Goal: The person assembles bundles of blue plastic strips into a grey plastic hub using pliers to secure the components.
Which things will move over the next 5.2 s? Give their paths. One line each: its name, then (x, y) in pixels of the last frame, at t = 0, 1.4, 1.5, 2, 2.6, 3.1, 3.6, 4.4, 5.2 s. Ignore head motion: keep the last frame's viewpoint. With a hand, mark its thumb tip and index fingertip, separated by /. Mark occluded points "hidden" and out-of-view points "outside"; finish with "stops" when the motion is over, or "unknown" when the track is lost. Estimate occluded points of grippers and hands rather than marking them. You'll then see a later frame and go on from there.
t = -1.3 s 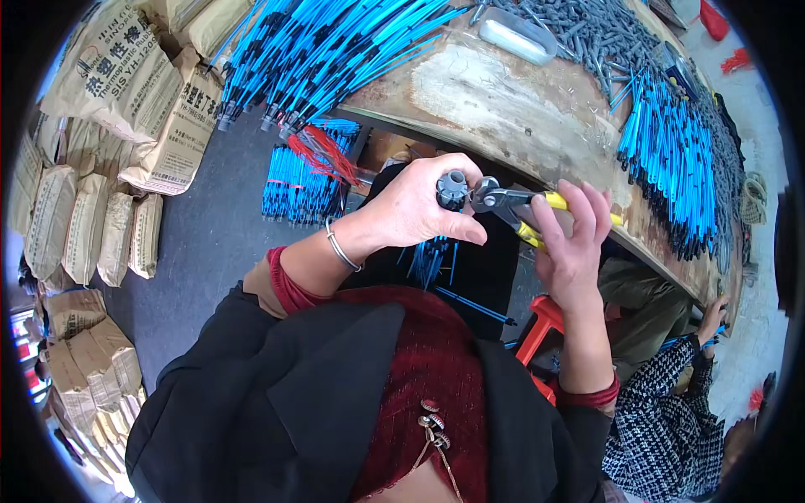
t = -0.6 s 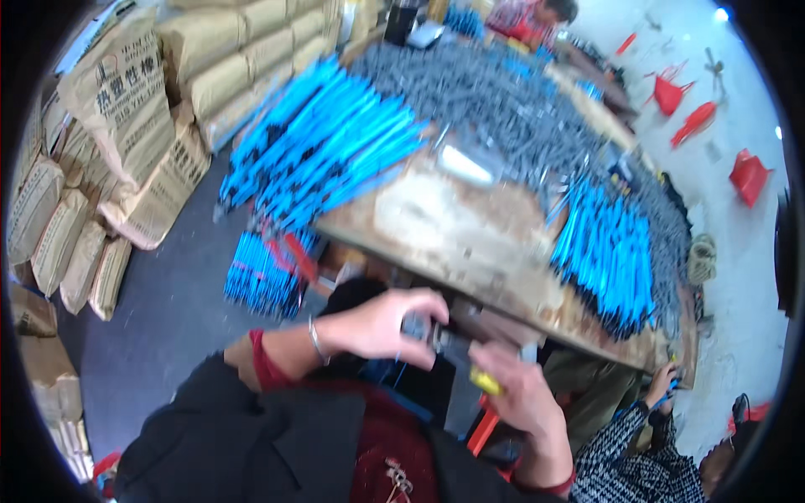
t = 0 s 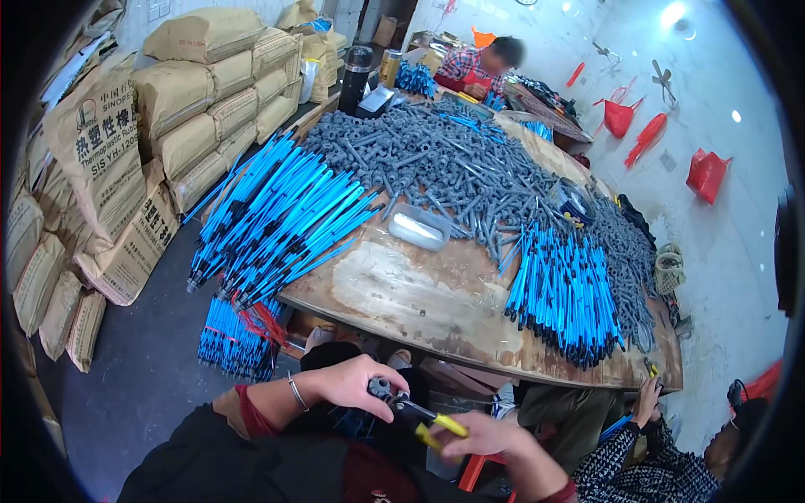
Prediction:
yellow-handled pliers: (425, 420) (421, 398) (420, 414) (423, 407) (430, 409) (433, 416) (427, 400) (408, 381) (403, 383)
bundle of blue plastic strips with grey end cap: (370, 407) (361, 404) (357, 412) (373, 401) (369, 410) (369, 410) (373, 396) (363, 396) (351, 382)
left hand: (391, 415)/(402, 397) (388, 407)/(394, 384) (385, 414)/(392, 391) (400, 407)/(401, 383) (405, 416)/(401, 392) (401, 413)/(398, 396) (403, 392)/(398, 375) (389, 404)/(405, 367) (372, 368)/(366, 356)
right hand: (445, 461)/(428, 429) (438, 457)/(420, 428) (443, 457)/(425, 429) (436, 438)/(431, 387) (459, 435)/(443, 394) (450, 440)/(451, 440) (436, 424)/(429, 416) (361, 405)/(380, 374) (366, 398)/(385, 383)

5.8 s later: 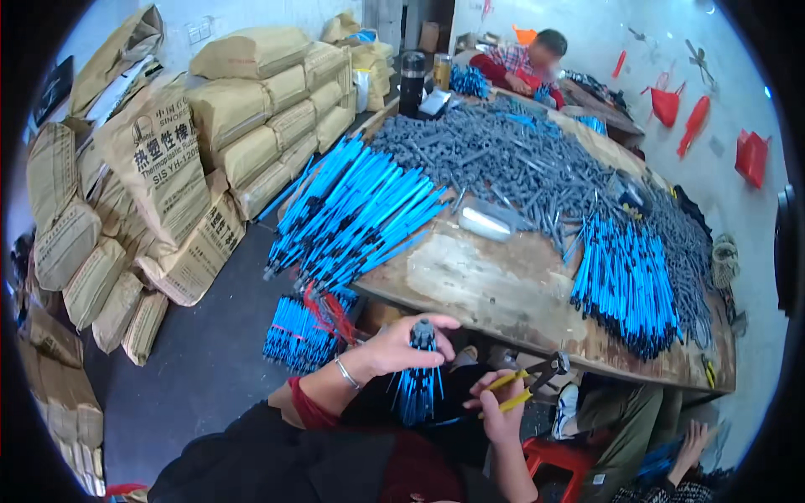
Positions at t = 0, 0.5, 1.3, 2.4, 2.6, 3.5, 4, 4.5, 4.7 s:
yellow-handled pliers: (522, 381) (517, 372) (493, 366) (500, 357) (487, 369) (567, 326) (484, 365) stops
left hand: (443, 364)/(444, 350) (449, 370)/(452, 357) (438, 377)/(445, 351) (444, 366)/(447, 339) (450, 367)/(451, 340) (439, 361)/(442, 335) (452, 371)/(450, 347) (455, 366)/(453, 343) (456, 375)/(453, 355)
right hand: (482, 394)/(497, 374) (493, 386)/(507, 362) (514, 384)/(518, 359) (505, 372)/(513, 337) (507, 383)/(502, 357) (538, 347)/(568, 300) (508, 379)/(491, 359) (512, 383)/(492, 361) (519, 379)/(495, 360)

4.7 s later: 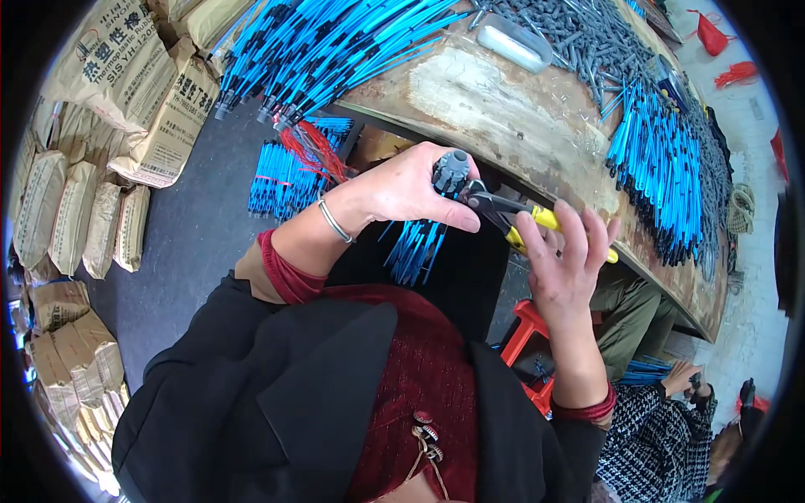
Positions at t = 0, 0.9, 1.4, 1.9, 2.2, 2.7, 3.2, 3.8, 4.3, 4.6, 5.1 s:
yellow-handled pliers: (516, 218) (496, 211) (491, 273) (458, 293) (496, 246) (482, 244) (474, 248) (503, 270) (507, 277) (499, 258) (551, 148)
bundle of blue plastic strips with grey end cap: (426, 224) (416, 220) (426, 246) (435, 270) (460, 248) (451, 250) (442, 248) (437, 251) (447, 255) (435, 240) (359, 177)
left hand: (473, 227)/(468, 197) (461, 210)/(458, 182) (458, 263)/(478, 225) (446, 277)/(460, 243) (471, 233)/(485, 205) (455, 234)/(470, 208) (468, 235)/(472, 214) (468, 263)/(477, 236) (478, 265)/(486, 238) (468, 247)/(487, 208) (328, 93)/(346, 79)
right hand: (551, 242)/(528, 212) (528, 249)/(510, 212) (506, 322)/(489, 279) (483, 355)/(452, 320) (507, 308)/(520, 263) (501, 305)/(504, 262) (501, 307)/(502, 257) (523, 306)/(519, 266) (523, 316)/(521, 294) (509, 293)/(512, 273) (537, 209)/(545, 182)

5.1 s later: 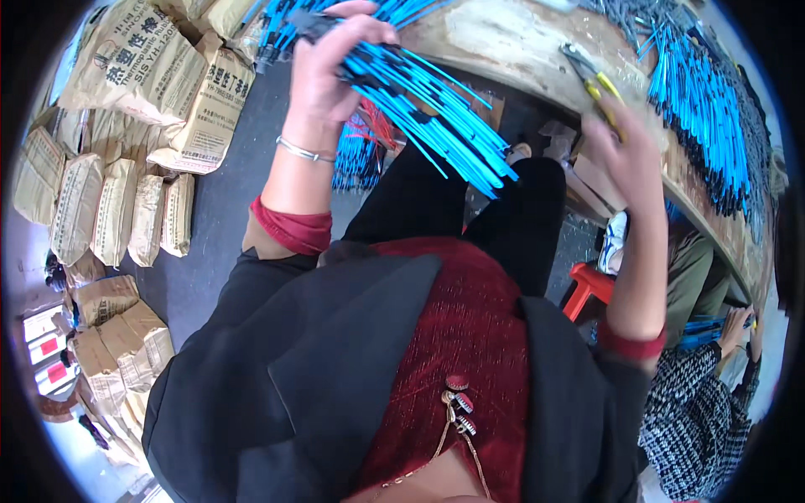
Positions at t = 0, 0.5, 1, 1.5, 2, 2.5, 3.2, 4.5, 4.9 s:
bundle of blue plastic strips with grey end cap: (409, 103) (591, 162) (586, 211) (518, 169) (504, 170) (479, 194) (514, 175) (521, 156) (505, 162)
left hand: (369, 25)/(385, 14) (444, 54)/(469, 62) (470, 144)/(470, 139) (499, 194)/(503, 169) (512, 183)/(504, 175) (473, 185)/(479, 180) (508, 170)/(508, 165) (608, 28)/(623, 30) (569, 14)/(585, 1)
right hand: (591, 137)/(596, 115) (640, 227)/(660, 164) (567, 210)/(587, 188) (502, 175)/(518, 150) (500, 178)/(514, 152) (497, 251)/(534, 150) (510, 193)/(523, 187) (527, 183)/(530, 162) (509, 179)/(512, 159)

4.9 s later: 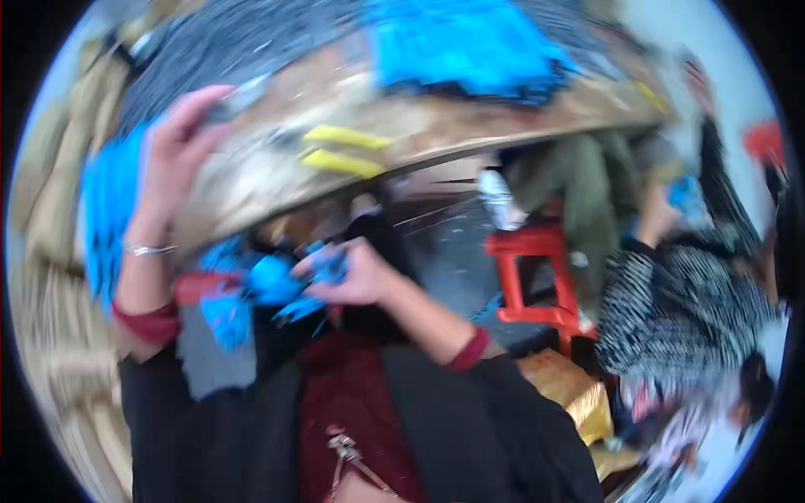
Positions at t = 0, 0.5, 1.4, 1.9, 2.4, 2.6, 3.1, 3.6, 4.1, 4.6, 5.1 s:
bundle of blue plastic strips with grey end cap: (299, 283) (277, 332) (279, 318) (271, 311) (290, 293) (288, 301) (318, 314) (312, 318) (317, 321) (320, 331) (312, 320)
grey plastic hub: (221, 109) (255, 308) (263, 304) (277, 283) (279, 269) (272, 294) (288, 297) (305, 300) (310, 303) (323, 315) (306, 302)
left hand: (227, 127)/(231, 93) (248, 324)/(252, 289) (252, 319)/(267, 285) (206, 301)/(253, 270) (281, 293)/(275, 268) (279, 303)/(273, 282) (304, 316)/(300, 292) (302, 321)/(299, 292) (305, 322)/(301, 279) (300, 319)/(301, 266) (290, 336)/(275, 295)
right hand: (313, 293)/(304, 274) (293, 341)/(296, 325) (293, 326)/(293, 300) (285, 315)/(288, 285) (295, 303)/(296, 280) (318, 304)/(307, 289) (328, 308)/(328, 300) (316, 313)/(319, 296) (322, 322)/(316, 297) (333, 340)/(298, 305) (312, 329)/(294, 281)

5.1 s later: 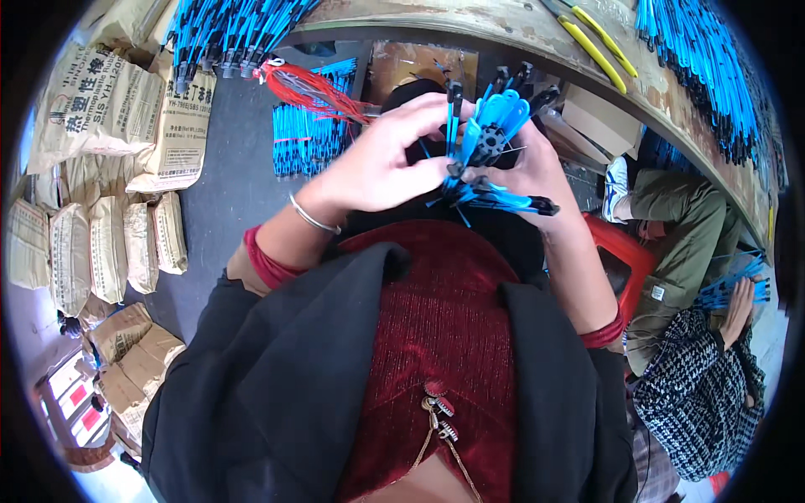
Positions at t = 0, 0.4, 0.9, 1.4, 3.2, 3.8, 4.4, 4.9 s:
yellow-handled pliers: (581, 28) (581, 28) (581, 28) (581, 28) (573, 169) (533, 157) (478, 231) (514, 237)
bundle of blue plastic strips with grey end cap: (484, 163) (472, 147) (470, 151) (464, 144) (470, 149) (457, 137) (412, 174) (469, 179)
grey plastic hub: (491, 141) (468, 129) (467, 131) (463, 127) (469, 133) (457, 119) (420, 169) (469, 169)
left hand: (456, 164)/(469, 109) (472, 155)/(457, 112) (472, 158)/(447, 121) (476, 152)/(448, 123) (481, 168)/(495, 140) (486, 150)/(498, 124) (424, 205)/(448, 169) (475, 208)/(497, 182)
right hand: (467, 175)/(476, 115) (478, 139)/(507, 93) (471, 162)/(479, 134) (472, 156)/(475, 134) (570, 181)/(594, 148) (549, 174)/(540, 147) (506, 290)/(463, 246) (540, 302)/(503, 268)

